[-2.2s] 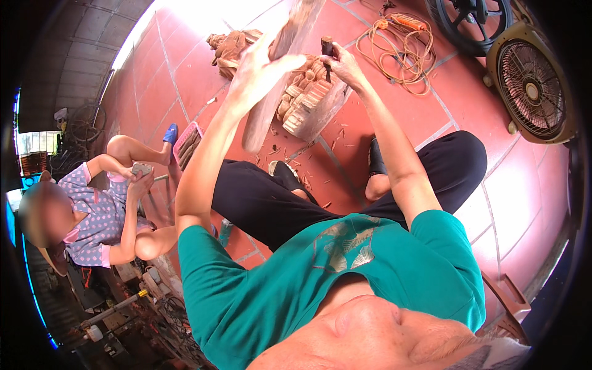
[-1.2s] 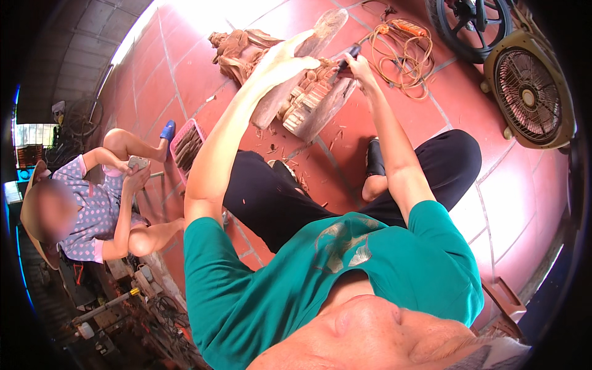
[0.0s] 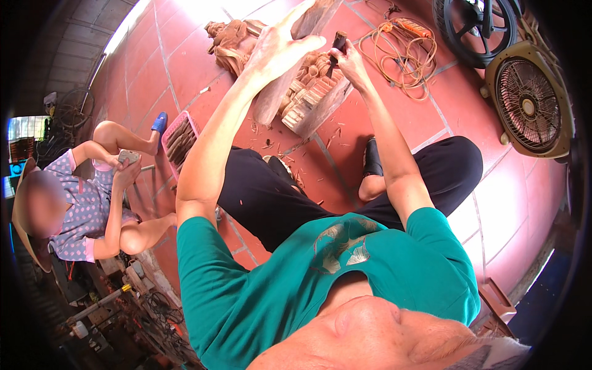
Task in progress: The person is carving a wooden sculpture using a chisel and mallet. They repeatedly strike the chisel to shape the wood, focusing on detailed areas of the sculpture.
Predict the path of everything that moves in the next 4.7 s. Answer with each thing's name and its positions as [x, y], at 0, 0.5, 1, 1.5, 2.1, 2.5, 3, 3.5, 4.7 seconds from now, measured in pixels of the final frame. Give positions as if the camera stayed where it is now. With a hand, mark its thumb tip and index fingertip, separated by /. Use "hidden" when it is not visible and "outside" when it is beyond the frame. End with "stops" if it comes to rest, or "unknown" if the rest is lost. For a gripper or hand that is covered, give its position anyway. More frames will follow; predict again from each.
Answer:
long wooden mallet stick: [292, 55] [303, 47] [293, 57] [296, 49] [303, 50] [263, 57] [263, 95] [280, 103] [298, 106]
dark chisel: [336, 53] [332, 52] [336, 52] [336, 50] [337, 51] [344, 47] [320, 55] [317, 57] [312, 71]
left hand: [324, 42]/[310, 1] [327, 37]/[318, 2] [317, 48]/[307, 18] [321, 39]/[306, 3] [326, 45]/[315, 9] [282, 36]/[274, 29] [274, 96]/[269, 89] [295, 110]/[285, 102] [310, 105]/[302, 102]
right hand: [332, 49]/[334, 46] [326, 49]/[328, 45] [333, 46]/[333, 47] [330, 48]/[333, 44] [333, 44]/[333, 46] [340, 43]/[342, 40] [313, 58]/[313, 44] [313, 63]/[313, 48] [311, 82]/[298, 70]

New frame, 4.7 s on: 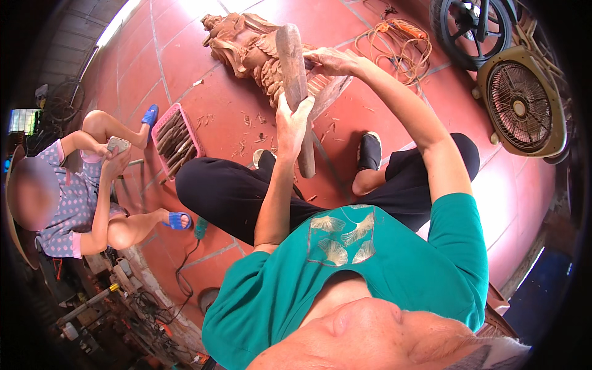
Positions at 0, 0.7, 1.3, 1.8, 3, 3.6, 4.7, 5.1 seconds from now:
long wooden mallet stick: [297, 97] [285, 102] [294, 105] [289, 106] [292, 106] [282, 89] [296, 98] [297, 97]
dark chisel: [311, 65] [299, 74] [323, 64] [330, 54] [329, 57] [319, 60] [335, 55] [332, 57]
left hand: [310, 96]/[301, 94] [298, 98]/[292, 97] [305, 101]/[300, 97] [296, 99]/[294, 101] [303, 105]/[299, 99] [305, 104]/[289, 94] [308, 105]/[303, 99] [311, 105]/[303, 98]
right hand: [309, 75]/[297, 64] [305, 82]/[298, 74] [321, 73]/[318, 67] [327, 63]/[322, 55] [328, 66]/[324, 59] [327, 67]/[318, 62] [334, 62]/[331, 55] [332, 65]/[331, 59]

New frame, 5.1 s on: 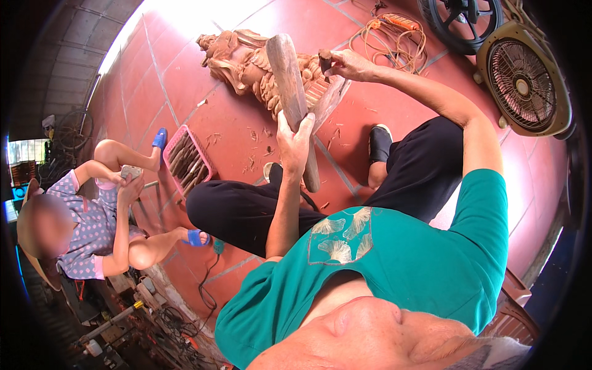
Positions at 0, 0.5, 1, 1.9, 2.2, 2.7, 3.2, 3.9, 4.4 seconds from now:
long wooden mallet stick: [295, 109] [294, 109] [292, 104] [300, 102] [304, 113] [296, 112] [295, 112] [306, 62] [307, 71]
dark chisel: [326, 64] [324, 65] [317, 70] [317, 73] [331, 61] [336, 57] [337, 58] [334, 63] [336, 65]
left hand: [309, 116]/[301, 110] [309, 116]/[301, 109] [308, 114]/[296, 111] [315, 111]/[298, 105] [317, 117]/[306, 107] [309, 117]/[302, 112] [309, 117]/[300, 109] [334, 57]/[325, 21] [330, 62]/[323, 34]
right hand: [327, 72]/[325, 66] [330, 69]/[316, 61] [325, 76]/[317, 69] [322, 82]/[319, 74] [331, 68]/[329, 58] [329, 60]/[332, 53] [333, 63]/[331, 51] [331, 65]/[328, 59] [332, 69]/[330, 61]

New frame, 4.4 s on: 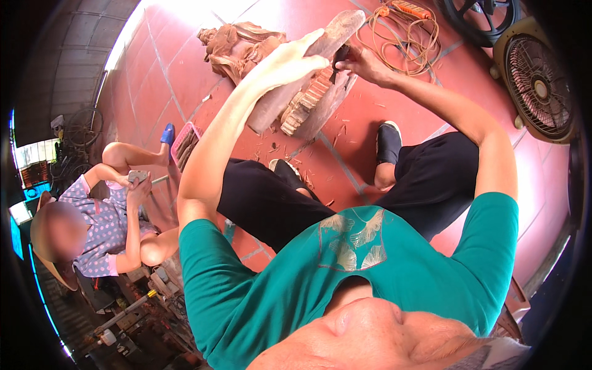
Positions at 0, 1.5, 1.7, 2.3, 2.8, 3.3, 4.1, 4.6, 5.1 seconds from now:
long wooden mallet stick: [303, 72] [283, 69] [294, 66] [299, 70] [291, 62] [291, 66] [287, 69] [284, 68] [273, 71]
dark chisel: [339, 59] [333, 55] [333, 56] [335, 59] [333, 50] [331, 51] [328, 53] [332, 48] [337, 49]
left hand: [328, 63]/[320, 29] [310, 38]/outside [321, 55]/[311, 18] [318, 64]/[319, 33] [309, 52]/[298, 16] [311, 57]/[304, 19] [307, 55]/[304, 22] [302, 56]/[297, 25] [289, 59]/[279, 28]
right hand: [335, 64]/[333, 54] [327, 57]/[329, 51] [327, 59]/[328, 51] [323, 57]/[328, 52] [327, 52]/[329, 49] [323, 48]/[325, 44] [319, 51]/[320, 47] [323, 49]/[327, 49] [331, 47]/[332, 53]

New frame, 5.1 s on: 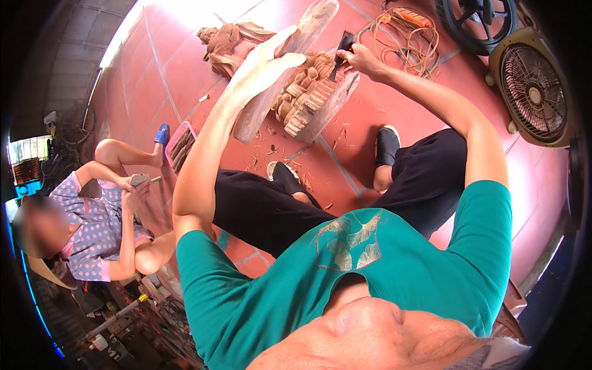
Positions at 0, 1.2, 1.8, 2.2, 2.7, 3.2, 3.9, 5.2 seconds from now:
long wooden mallet stick: [283, 70] [297, 65] [304, 68] [307, 69] [311, 63] [313, 62] [302, 69] [310, 77]
left hand: [301, 59]/[291, 28] [316, 59]/[307, 27] [323, 62]/[316, 25] [324, 65]/[318, 28] [333, 61]/[323, 25] [337, 63]/[331, 24] [320, 64]/[310, 28] [330, 70]/[328, 36]
right hand: [336, 52]/[336, 58] [342, 51]/[340, 57] [342, 57]/[343, 56] [340, 59]/[342, 49] [335, 64]/[341, 51] [335, 64]/[340, 53] [341, 57]/[343, 54] [331, 62]/[337, 51]

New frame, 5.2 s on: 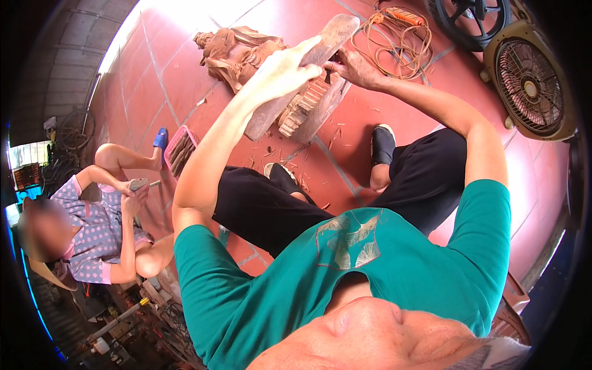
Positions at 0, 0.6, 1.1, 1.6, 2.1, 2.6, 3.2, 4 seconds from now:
long wooden mallet stick: [301, 78] [278, 72] [279, 68] [282, 75] [251, 87] [272, 144] [291, 121] [312, 142]
dark chisel: [333, 65] [337, 54] [327, 53] [334, 54] [327, 53] [320, 56] [306, 70] [309, 81]
left hand: [319, 70]/[317, 37] [295, 63]/[285, 32] [305, 58]/[292, 22] [301, 68]/[294, 35] [261, 58]/[270, 64] [276, 135]/[278, 128] [301, 128]/[268, 106] [319, 135]/[312, 121]
right hand: [323, 63]/[328, 51] [331, 52]/[332, 56] [322, 55]/[328, 54] [326, 51]/[331, 59] [321, 53]/[325, 55] [315, 62]/[317, 49] [306, 80]/[306, 64] [314, 86]/[309, 77]

